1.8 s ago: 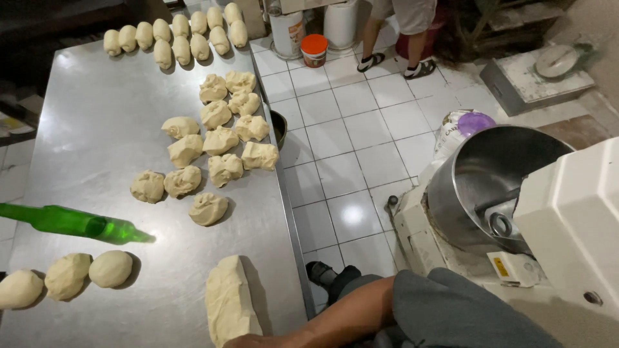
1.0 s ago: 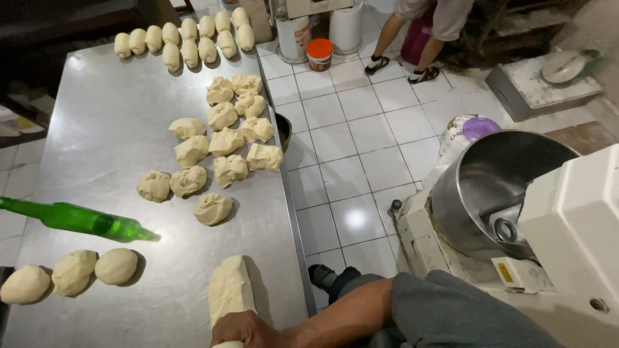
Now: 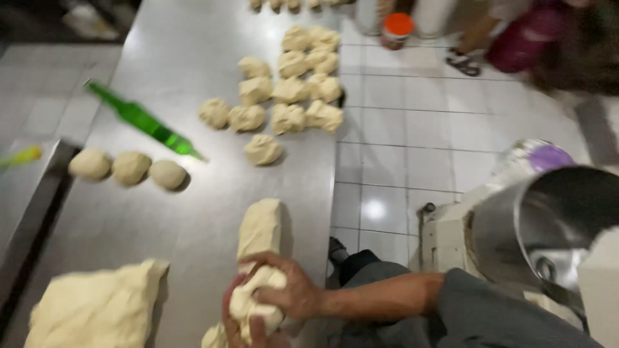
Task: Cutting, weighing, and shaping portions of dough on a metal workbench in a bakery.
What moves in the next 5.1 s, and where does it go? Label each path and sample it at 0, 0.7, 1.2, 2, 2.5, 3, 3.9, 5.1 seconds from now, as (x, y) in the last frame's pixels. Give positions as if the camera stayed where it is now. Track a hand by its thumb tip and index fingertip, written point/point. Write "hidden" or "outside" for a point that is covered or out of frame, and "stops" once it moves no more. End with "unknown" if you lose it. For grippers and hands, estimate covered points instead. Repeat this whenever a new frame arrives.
rounded dough ball: (257, 298) (242, 288) (213, 250) (212, 146) (188, 180) (43, 194) (76, 243) (76, 243)
long strip of dough: (261, 232) (261, 232) (261, 232) (261, 232) (261, 232) (261, 232) (261, 232) (271, 265)
metal dough scraper with black handle: hidden hidden hidden (270, 323) (270, 323) (270, 323) (283, 318) (277, 236)
right hand: (258, 296)/(244, 279) (269, 262)/(253, 258) (274, 239)/(243, 222) (245, 125)/(234, 125) (220, 152)/(203, 164) (60, 173)/(57, 173) (298, 320)/(291, 297) (275, 234)/(280, 226)

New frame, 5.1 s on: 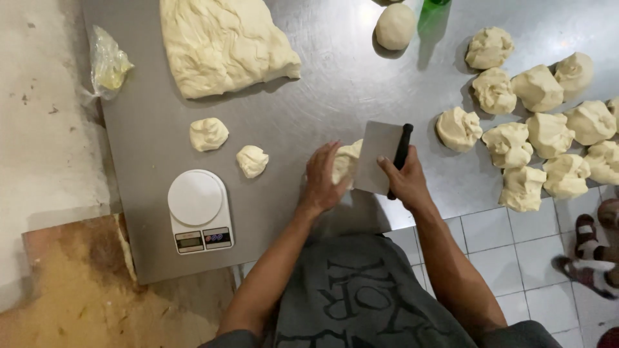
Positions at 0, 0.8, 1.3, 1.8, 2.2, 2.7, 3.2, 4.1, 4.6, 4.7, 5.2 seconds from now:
long strip of dough: (346, 162) (365, 158) (365, 149) (365, 149) (331, 146) (344, 142) (353, 146) (317, 154) (336, 166) stops
metal dough scraper with black handle: (384, 159) (333, 155) (327, 155) (339, 161) (350, 161) (323, 174) (316, 166) (343, 170) (319, 158) (320, 163) (333, 172)
dough portion: hidden (325, 173) (218, 199) (156, 209) stops
tiny dough scrap: hidden hidden hidden hidden hidden (321, 176) (213, 183) hidden hidden hidden hidden
tiny dough scrap: hidden hidden hidden hidden hidden hidden hidden hidden (307, 166) (277, 167) hidden
left hand: (349, 175)/(334, 140) (328, 194)/(317, 162) (247, 217)/(203, 177) (226, 207)/(201, 177) (346, 180)/(329, 165) (325, 182)/(321, 175) (224, 185)/(210, 181) (329, 175)/(326, 167) (307, 173)/(306, 166) (279, 173)/(272, 164) (240, 185)/(221, 173)
right hand: (379, 153)/(386, 152) (334, 169)/(344, 163) (332, 165)/(341, 150) (339, 158)/(345, 146) (352, 155)/(354, 143) (329, 176)/(337, 154) (321, 172)/(330, 154) (343, 171)/(356, 157) (322, 169)/(335, 151) (324, 169)/(337, 153) (329, 169)/(337, 154)

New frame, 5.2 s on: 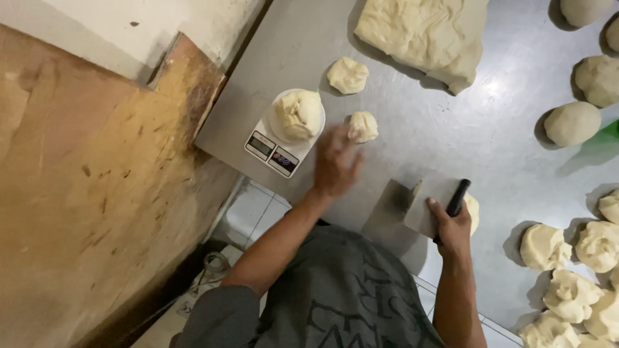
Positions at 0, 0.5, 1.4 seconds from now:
long strip of dough: (471, 211) (433, 177) (479, 220)
left hand: (362, 151)/(357, 130) (419, 197)/(420, 182) (417, 197)/(419, 191)
right hand: (429, 200)/(440, 194) (436, 207)/(449, 203) (431, 202)/(450, 203)

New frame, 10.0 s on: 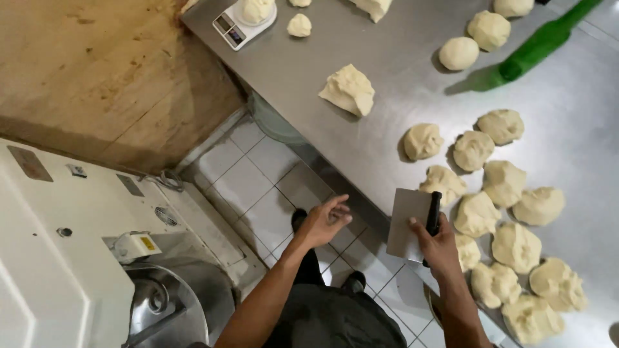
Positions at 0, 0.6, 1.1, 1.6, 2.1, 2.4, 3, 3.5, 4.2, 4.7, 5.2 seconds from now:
long strip of dough: (348, 90) (371, 81) (370, 94) stops
metal dough scraper with black handle: (413, 225) (361, 113) (358, 74) (315, 60) (314, 50) stops
dough portion: (256, 9) (256, 9) outside outside (299, 12) (331, 22) (315, 13) outside outside (327, 25) (350, 9)
left hand: (350, 218)/(346, 195) (348, 79)/(349, 68) (288, 30)/outside outside (289, 3)/(314, 11) (320, 30)/(331, 26) (307, 15)/(310, 29) outside/(317, 11) outside (323, 18)/(336, 5) (357, 7)/outside
right hand: (411, 222)/(418, 215) (359, 106)/(368, 111) (355, 66)/(366, 75) (316, 60)/(334, 48) (304, 9)/(315, 12) (346, 24)/(342, 39) (316, 7)/(331, 7) outside outside (339, 25)/(346, 14) (366, 0)/outside

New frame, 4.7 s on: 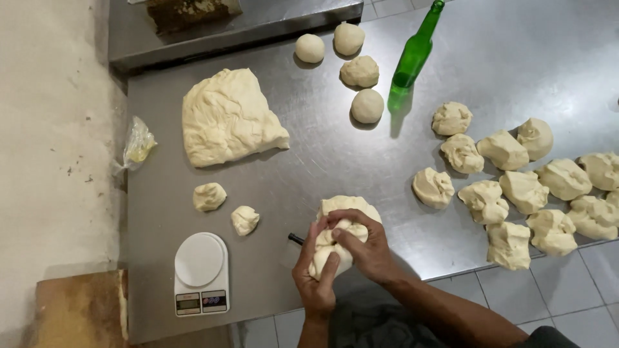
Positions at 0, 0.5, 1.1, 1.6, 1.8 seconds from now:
dough portion: (336, 247) (351, 228) (342, 165) (318, 84) (319, 85)
left hand: (334, 252)/(315, 222) (357, 221)/(338, 192) (340, 156)/(327, 156) (327, 160)/(314, 151) (325, 179)/(316, 171)
right hand: (338, 233)/(331, 219) (368, 216)/(339, 186) (363, 153)/(344, 146) (306, 93)/(309, 68) (321, 88)/(326, 66)

